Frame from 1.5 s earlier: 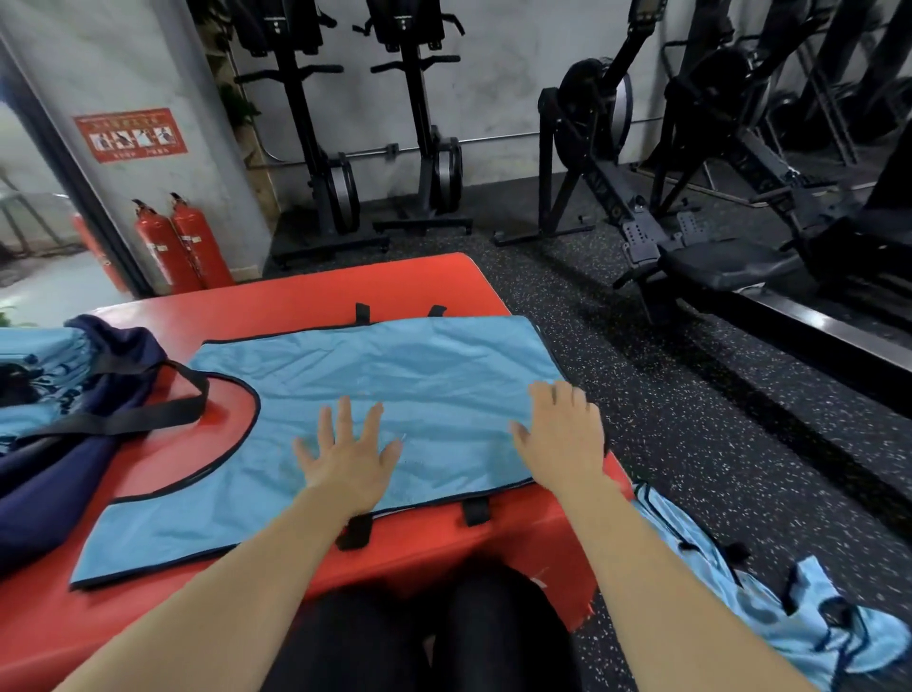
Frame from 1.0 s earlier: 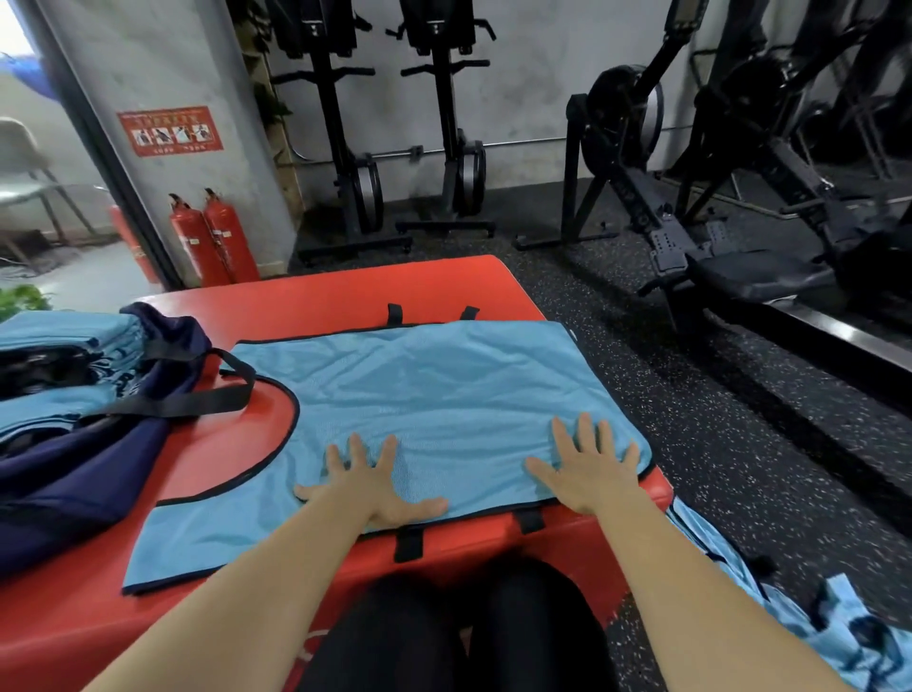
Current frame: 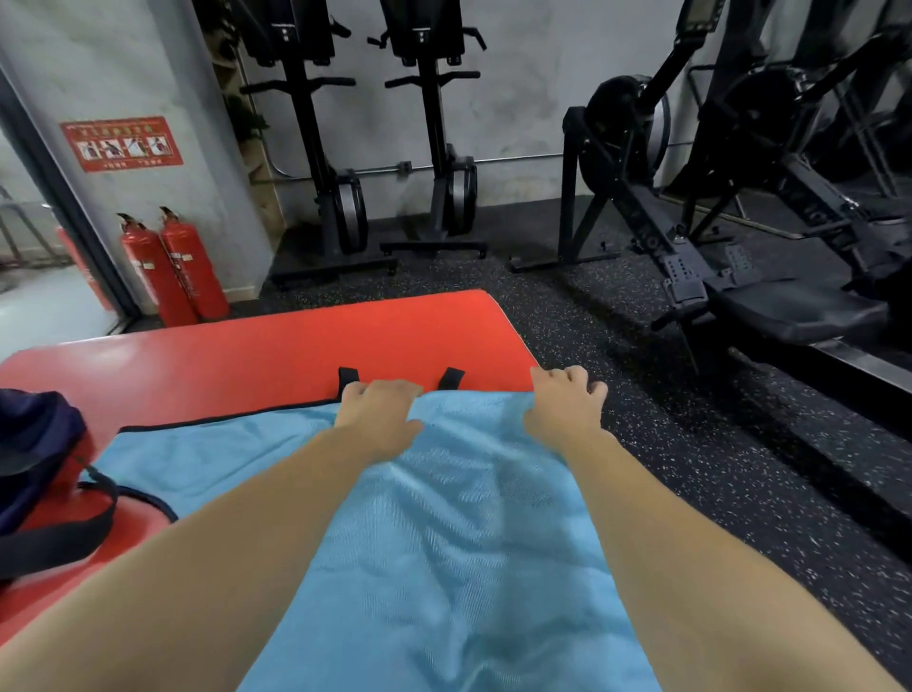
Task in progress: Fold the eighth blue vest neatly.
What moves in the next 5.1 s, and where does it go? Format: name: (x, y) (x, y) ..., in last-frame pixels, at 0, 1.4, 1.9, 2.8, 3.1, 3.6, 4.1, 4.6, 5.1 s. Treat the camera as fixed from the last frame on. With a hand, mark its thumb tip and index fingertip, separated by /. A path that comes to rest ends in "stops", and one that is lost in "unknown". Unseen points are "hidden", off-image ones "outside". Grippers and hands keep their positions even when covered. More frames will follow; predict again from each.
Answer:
light blue vest with black trim: (435, 528) (432, 542) (377, 555) (377, 555) (377, 555) (377, 555) (377, 555) (377, 555) (382, 526)
left hand: (417, 415)/(419, 386) (398, 386)/(387, 382) (360, 428)/(347, 406) (332, 459)/(309, 419) (344, 477)/(321, 428) outside/(294, 577) outside/(288, 571) (307, 423)/(318, 411) (300, 423)/(295, 412)
right hand: (539, 407)/(537, 387) (571, 394)/(559, 370) (467, 445)/(487, 396) (450, 419)/(471, 384) (429, 477)/(457, 417) (461, 627)/(519, 532) (463, 617)/(522, 531) (498, 402)/(502, 400) (496, 396)/(496, 389)

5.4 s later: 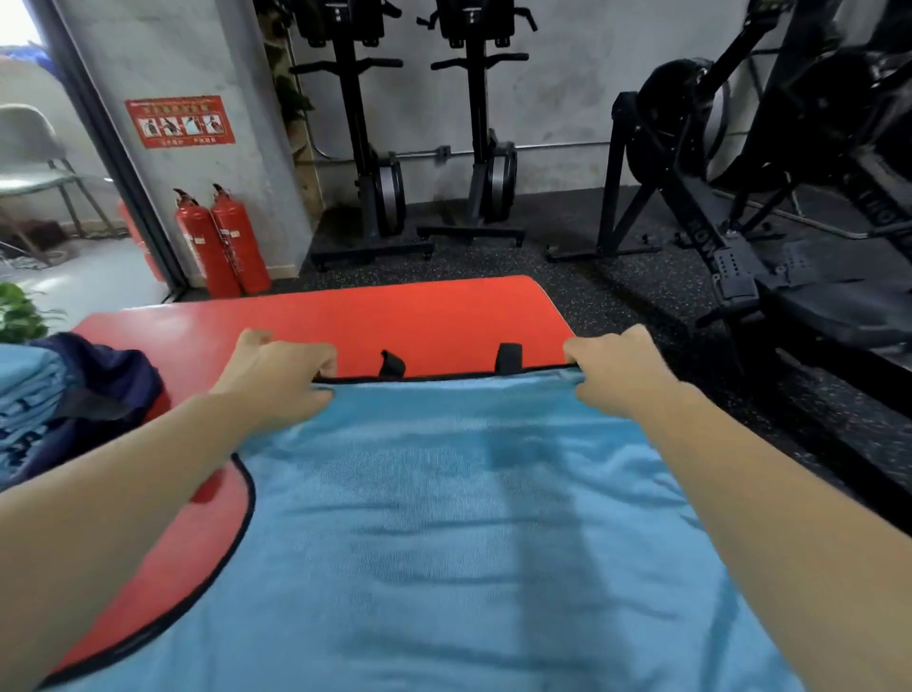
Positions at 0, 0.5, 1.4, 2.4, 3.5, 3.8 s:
light blue vest with black trim: (442, 542) (421, 621) (447, 634) (452, 624) outside outside
left hand: (333, 383)/(327, 374) (280, 617)/(290, 607) (430, 677)/(397, 588) outside/(389, 588) outside outside
right hand: (583, 372)/(573, 364) (690, 586)/(667, 571) (623, 677)/(620, 593) outside/(591, 591) outside outside

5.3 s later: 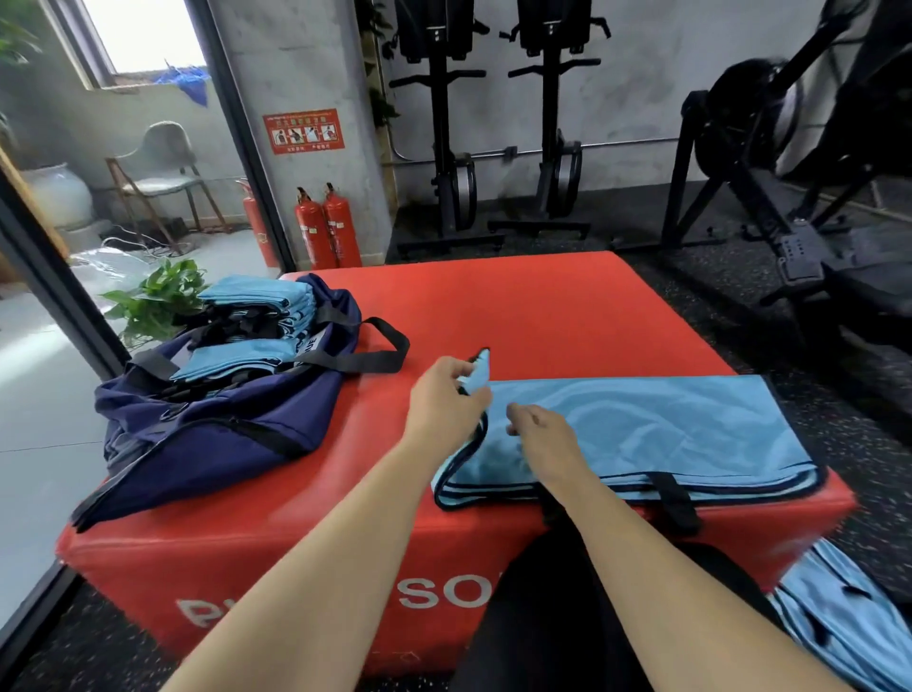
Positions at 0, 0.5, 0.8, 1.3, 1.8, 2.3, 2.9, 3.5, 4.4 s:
light blue vest with black trim: (627, 435) (632, 433) (639, 428) (669, 432) (684, 437) (703, 435) (714, 435) (714, 435) (737, 438)
left hand: (485, 388)/(476, 376) (431, 395)/(439, 387) (474, 383)/(468, 369) (567, 397)/(549, 373) (610, 432)/(596, 404) (666, 453)/(625, 409) (724, 454)/(671, 391) (721, 416)/(684, 378) (755, 363)/(753, 365)
right hand: (505, 405)/(504, 423) (545, 429)/(558, 427) (686, 417)/(700, 416) (775, 428)/(797, 439) (820, 459)/(808, 462) (843, 455)/(828, 444) (720, 451)/(729, 414) (770, 424)/(787, 404) (824, 457)/(819, 444)

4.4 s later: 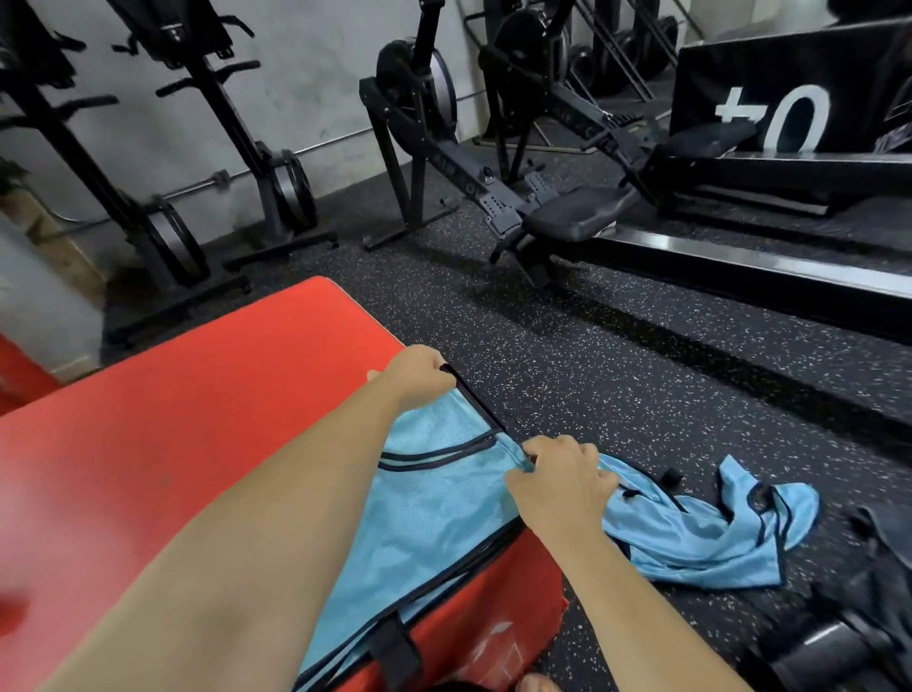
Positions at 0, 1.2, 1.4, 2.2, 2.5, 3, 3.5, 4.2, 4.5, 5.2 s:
light blue vest with black trim: (420, 514) (248, 576) (213, 584) (164, 641) (167, 648) (260, 606) (237, 543) (154, 690) outside outside
left hand: (442, 378)/(439, 382) (255, 515)/(260, 511) (255, 494)/(264, 485) (289, 606)/(289, 517) (295, 607)/(289, 524) (254, 504)/(239, 477) (226, 482)/(224, 466) (225, 617)/(242, 593) (234, 571)/(252, 549) (258, 618)/(229, 632)
right hand: (523, 460)/(519, 441) (292, 685)/(288, 660) (286, 660)/(267, 651) (256, 678)/(297, 554) (254, 676)/(301, 565) (325, 475)/(349, 465) (303, 452)/(308, 426) (363, 533)/(339, 516) (280, 559)/(280, 520) (350, 541)/(385, 511)

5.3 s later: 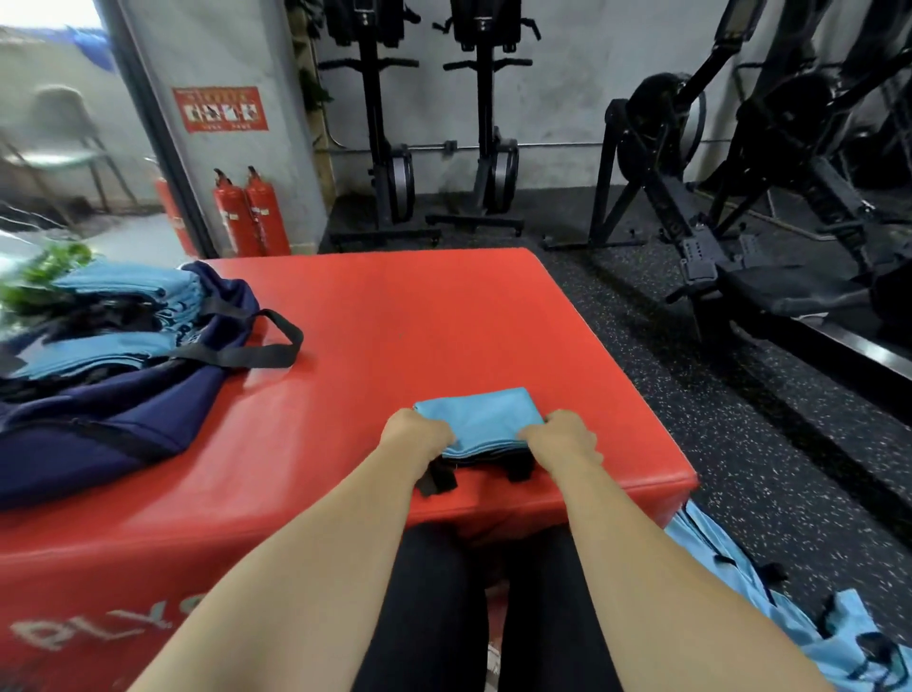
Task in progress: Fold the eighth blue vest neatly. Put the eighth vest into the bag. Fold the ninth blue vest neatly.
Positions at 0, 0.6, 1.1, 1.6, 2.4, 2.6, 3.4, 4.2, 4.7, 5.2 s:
light blue vest with black trim: (480, 424) (335, 412) outside outside outside outside hidden hidden hidden hidden
light blue vest with black trim: (762, 592) (762, 592) (762, 592) (762, 592) (762, 592) (762, 592) (762, 592) (762, 592) (762, 592) (850, 522)
left hand: (456, 442)/(426, 435) (327, 400)/(314, 405) outside (51, 343)/(33, 344) (70, 348)/(76, 322) (120, 320)/(129, 292) (616, 428)/(625, 388) (807, 521)/(813, 497) (775, 552)/(782, 535) (772, 523)/(778, 505)
right hand: (524, 429)/(543, 421) (400, 410)/(429, 384) (128, 352)/(113, 339) (139, 336)/(121, 331) (87, 349)/(110, 323) (148, 338)/(168, 306) (643, 432)/(665, 392) (834, 581)/(853, 563) (810, 615)/(824, 613) (805, 570)/(824, 566)

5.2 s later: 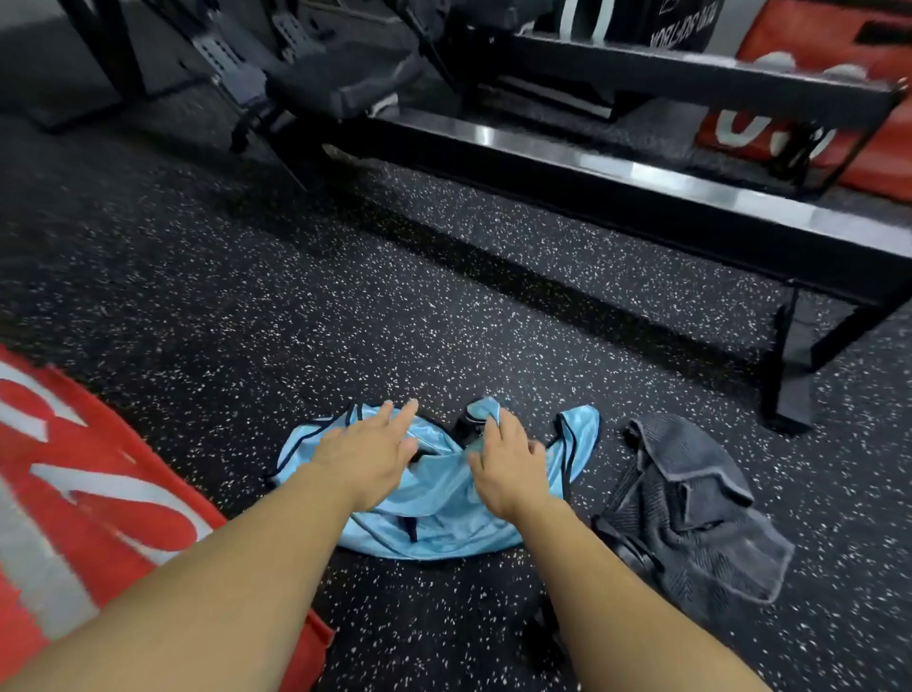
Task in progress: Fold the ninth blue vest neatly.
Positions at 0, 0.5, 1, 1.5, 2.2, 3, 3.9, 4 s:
light blue vest with black trim: (439, 482) (410, 416) (345, 548) outside outside outside outside outside
left hand: (413, 433)/(415, 394) (218, 390)/(206, 314) outside unknown
right hand: (473, 444)/(488, 416) (356, 316)/(332, 303) unknown

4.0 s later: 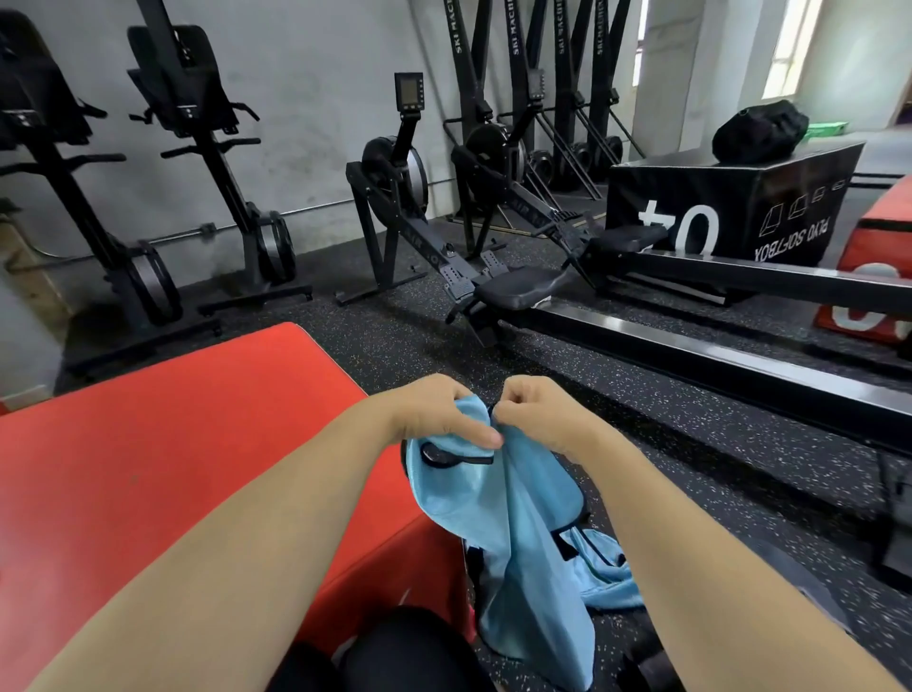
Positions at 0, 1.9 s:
light blue vest with black trim: (513, 521) (526, 420)
left hand: (501, 448)/(471, 433) (455, 322)/(461, 323)
right hand: (498, 416)/(510, 415) (590, 321)/(576, 322)

